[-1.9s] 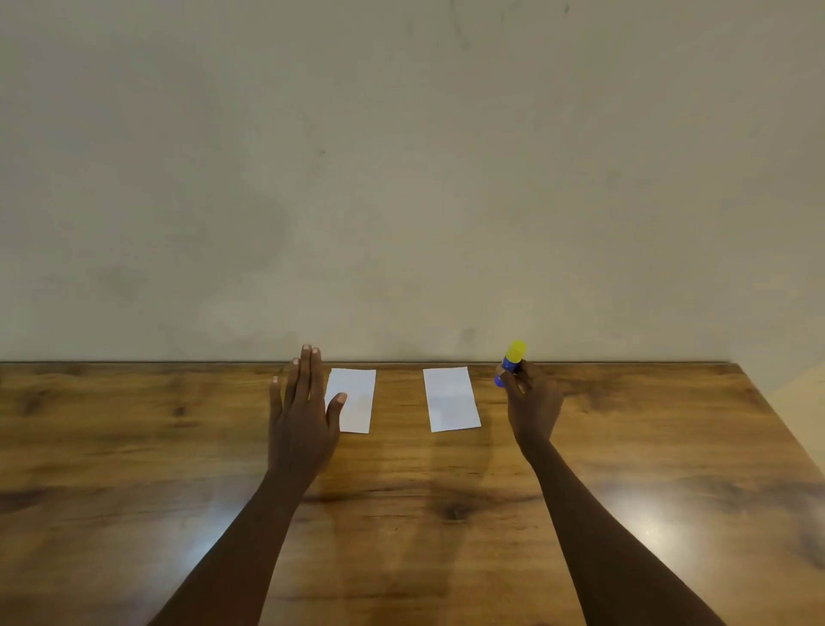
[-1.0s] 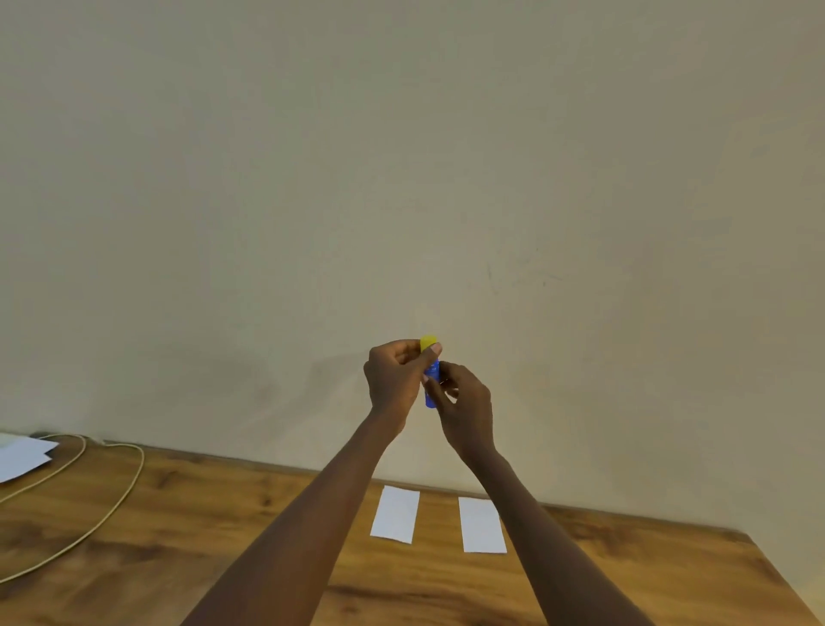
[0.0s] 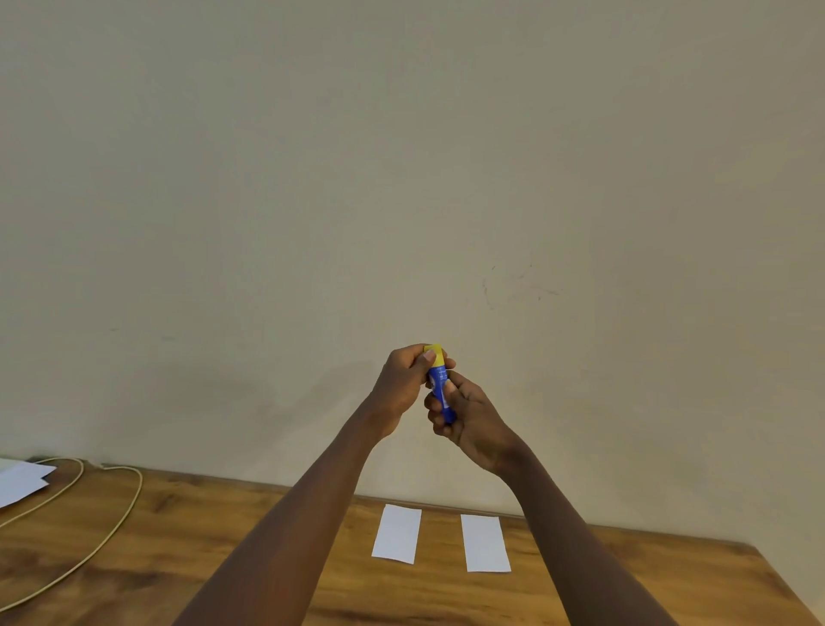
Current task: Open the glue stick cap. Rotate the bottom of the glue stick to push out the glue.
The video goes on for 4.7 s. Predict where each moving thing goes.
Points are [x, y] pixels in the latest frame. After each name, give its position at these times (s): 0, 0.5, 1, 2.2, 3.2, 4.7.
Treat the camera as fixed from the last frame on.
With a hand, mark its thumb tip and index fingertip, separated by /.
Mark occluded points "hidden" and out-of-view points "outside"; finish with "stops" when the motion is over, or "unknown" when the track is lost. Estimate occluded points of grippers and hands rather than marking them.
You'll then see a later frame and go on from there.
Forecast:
blue glue stick: [441, 388] [439, 382] [449, 355] [444, 338] [457, 339] [467, 342]
yellow glue stick cap: [436, 354] [400, 319] hidden hidden hidden hidden
left hand: [433, 349]/[449, 362] [401, 319]/[408, 320] [430, 345]/[448, 351] [432, 318]/[441, 332] [446, 318]/[453, 326] [457, 321]/[464, 331]
right hand: [441, 377]/[420, 377] [447, 385]/[436, 392] [448, 356]/[439, 350] [459, 349]/[435, 352] [458, 360]/[440, 362] [468, 360]/[451, 362]

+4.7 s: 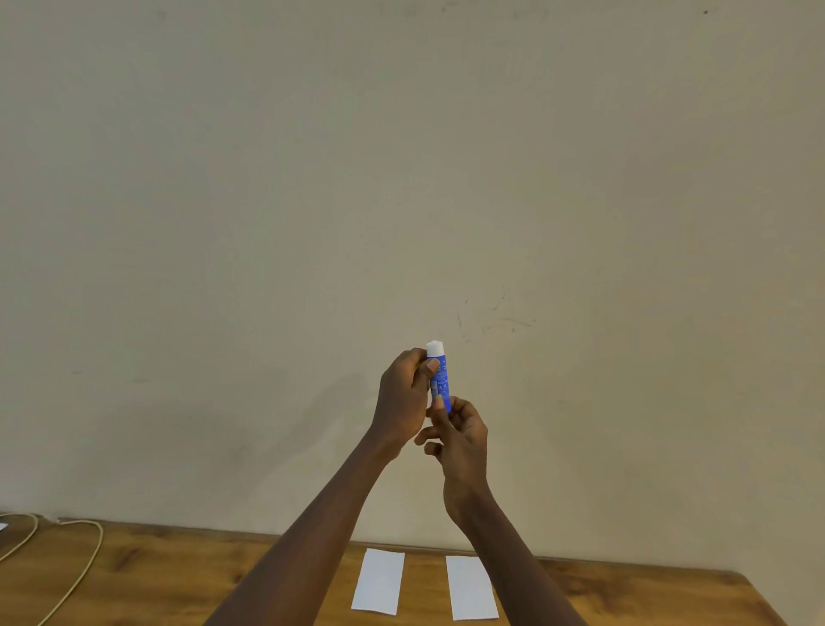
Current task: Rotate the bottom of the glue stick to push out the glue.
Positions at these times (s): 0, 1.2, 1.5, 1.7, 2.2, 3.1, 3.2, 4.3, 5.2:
right hand: [441, 397]/[425, 400] [439, 401]/[422, 403] [445, 400]/[424, 400] [448, 400]/[420, 403] [453, 399]/[423, 401] [452, 400]/[430, 399] [451, 401]/[428, 401] [459, 395]/[437, 394] [464, 396]/[430, 397]

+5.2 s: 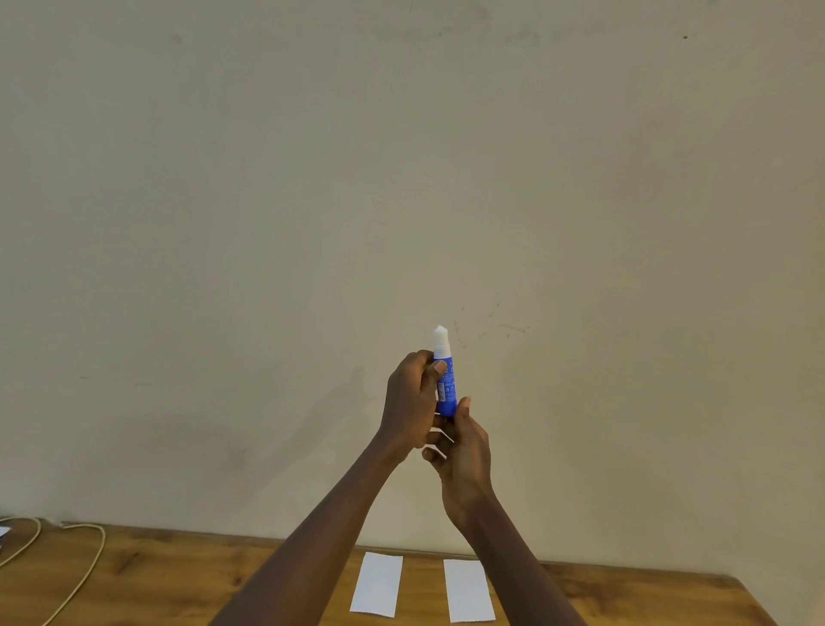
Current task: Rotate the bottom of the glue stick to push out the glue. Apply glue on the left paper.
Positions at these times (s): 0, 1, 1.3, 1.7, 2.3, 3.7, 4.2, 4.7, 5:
blue glue stick: [446, 378] [458, 424] [443, 491] [406, 565] [375, 571] [435, 625] outside outside outside
yellow glue stick cap: hidden [426, 423] [412, 489] hidden hidden outside stops
small white paper: [376, 585] [376, 585] [376, 585] [376, 585] [376, 585] outside stops
left hand: [436, 360]/[443, 366] [449, 414]/[456, 412] [430, 479]/[438, 473] [357, 585]/[368, 586] [343, 583]/[350, 588] outside stops
right hand: [460, 397]/[427, 398] [462, 426]/[446, 424] [446, 489]/[437, 488] [408, 574]/[407, 561] [365, 593]/[380, 576] [424, 625]/[427, 615] outside outside outside

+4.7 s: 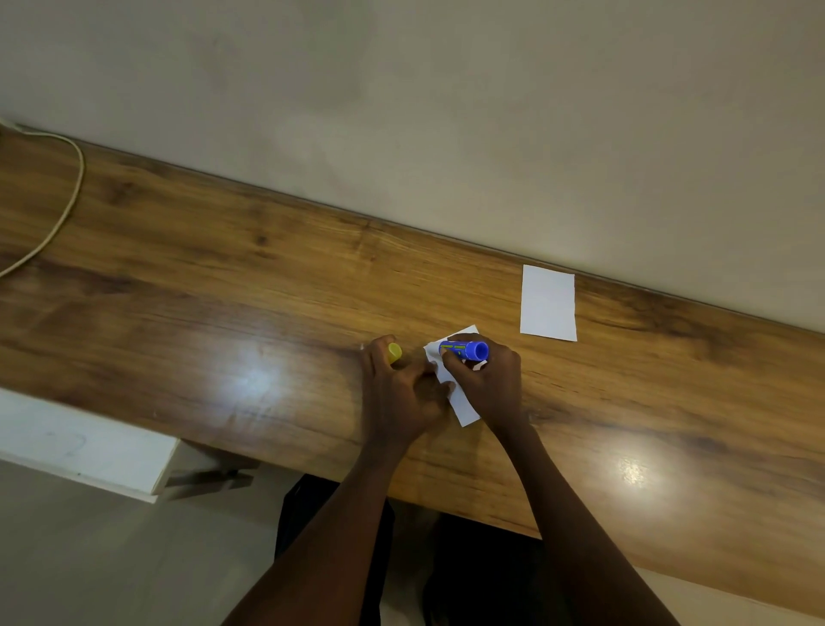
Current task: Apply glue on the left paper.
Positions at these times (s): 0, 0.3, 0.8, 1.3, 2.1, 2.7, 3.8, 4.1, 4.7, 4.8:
blue glue stick: [464, 351] [478, 344] [511, 340] [479, 345] [461, 345] [519, 331] [469, 334] [482, 320] [472, 333] [465, 335]
small white paper: [460, 378] [460, 378] [460, 378] [458, 355] [462, 354] [462, 354] [463, 359] stops
left hand: [448, 387]/[427, 371] [449, 386]/[427, 369] [450, 386]/[425, 369] [433, 371]/[424, 359] [432, 374]/[423, 359] [430, 375]/[423, 360] [430, 368]/[427, 349] [438, 372]/[426, 354] [441, 377]/[423, 361] [441, 377]/[423, 362]
right hand: [446, 353]/[453, 344] [462, 343]/[470, 335] [489, 347]/[506, 319] [470, 383]/[460, 344] [449, 341]/[447, 338] [501, 323]/[502, 318] [474, 379]/[453, 339] [464, 320]/[467, 303] [452, 333]/[458, 330] [448, 337]/[453, 332]

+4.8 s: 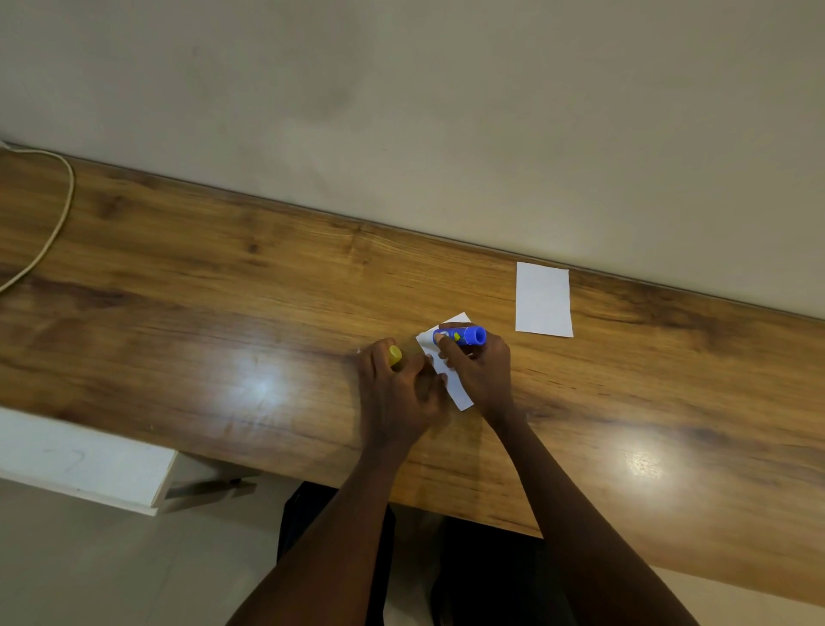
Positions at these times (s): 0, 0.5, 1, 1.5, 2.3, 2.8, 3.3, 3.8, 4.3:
blue glue stick: [459, 336] [499, 320] [467, 356] [467, 346] [477, 343] [486, 350] [482, 355] [468, 356] [453, 356]
right hand: [442, 339]/[447, 333] [477, 319]/[484, 313] [442, 384]/[452, 347] [458, 374]/[442, 357] [460, 339]/[471, 314] [468, 344]/[475, 337] [461, 351]/[467, 339] [443, 352]/[452, 344] [434, 354]/[438, 343]

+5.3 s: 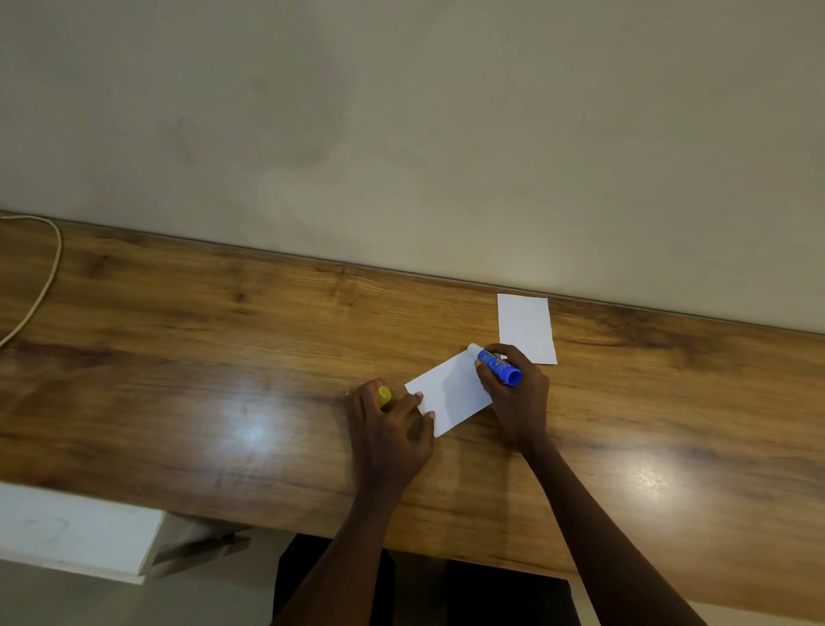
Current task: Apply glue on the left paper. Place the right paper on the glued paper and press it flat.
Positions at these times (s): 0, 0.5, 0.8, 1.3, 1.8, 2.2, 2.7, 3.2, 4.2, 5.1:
blue glue stick: [496, 367] [508, 364] [510, 376] [497, 385] [536, 389] [593, 391] [679, 409] [696, 428] [685, 429] [685, 429]
yellow glue stick cap: [383, 395] [383, 395] [383, 397] [364, 396] [387, 394] [409, 387] [510, 385] [594, 416] [602, 413] [602, 413]
small white paper: [452, 390] [452, 390] [452, 390] [449, 398] [459, 394] [469, 398] stops
small white paper: [526, 328] [526, 328] [526, 328] [526, 328] [526, 328] [526, 328] [526, 328] [526, 328] [526, 328] [529, 311]
left hand: [428, 417]/[409, 397] [428, 418]/[410, 397] [425, 416]/[411, 394] [404, 406]/[400, 375] [431, 420]/[434, 398] [434, 412]/[437, 399] [531, 387]/[534, 359] [604, 417]/[600, 373] [476, 381]/[466, 343] [432, 416]/[421, 394]
right hand: [477, 364]/[487, 350] [486, 360]/[501, 341] [479, 380]/[503, 354] [465, 396]/[487, 359] [487, 385]/[520, 356] [559, 374]/[575, 359] [641, 403]/[693, 374] [647, 429]/[693, 395] [547, 341]/[567, 330] [547, 316]/[547, 309]

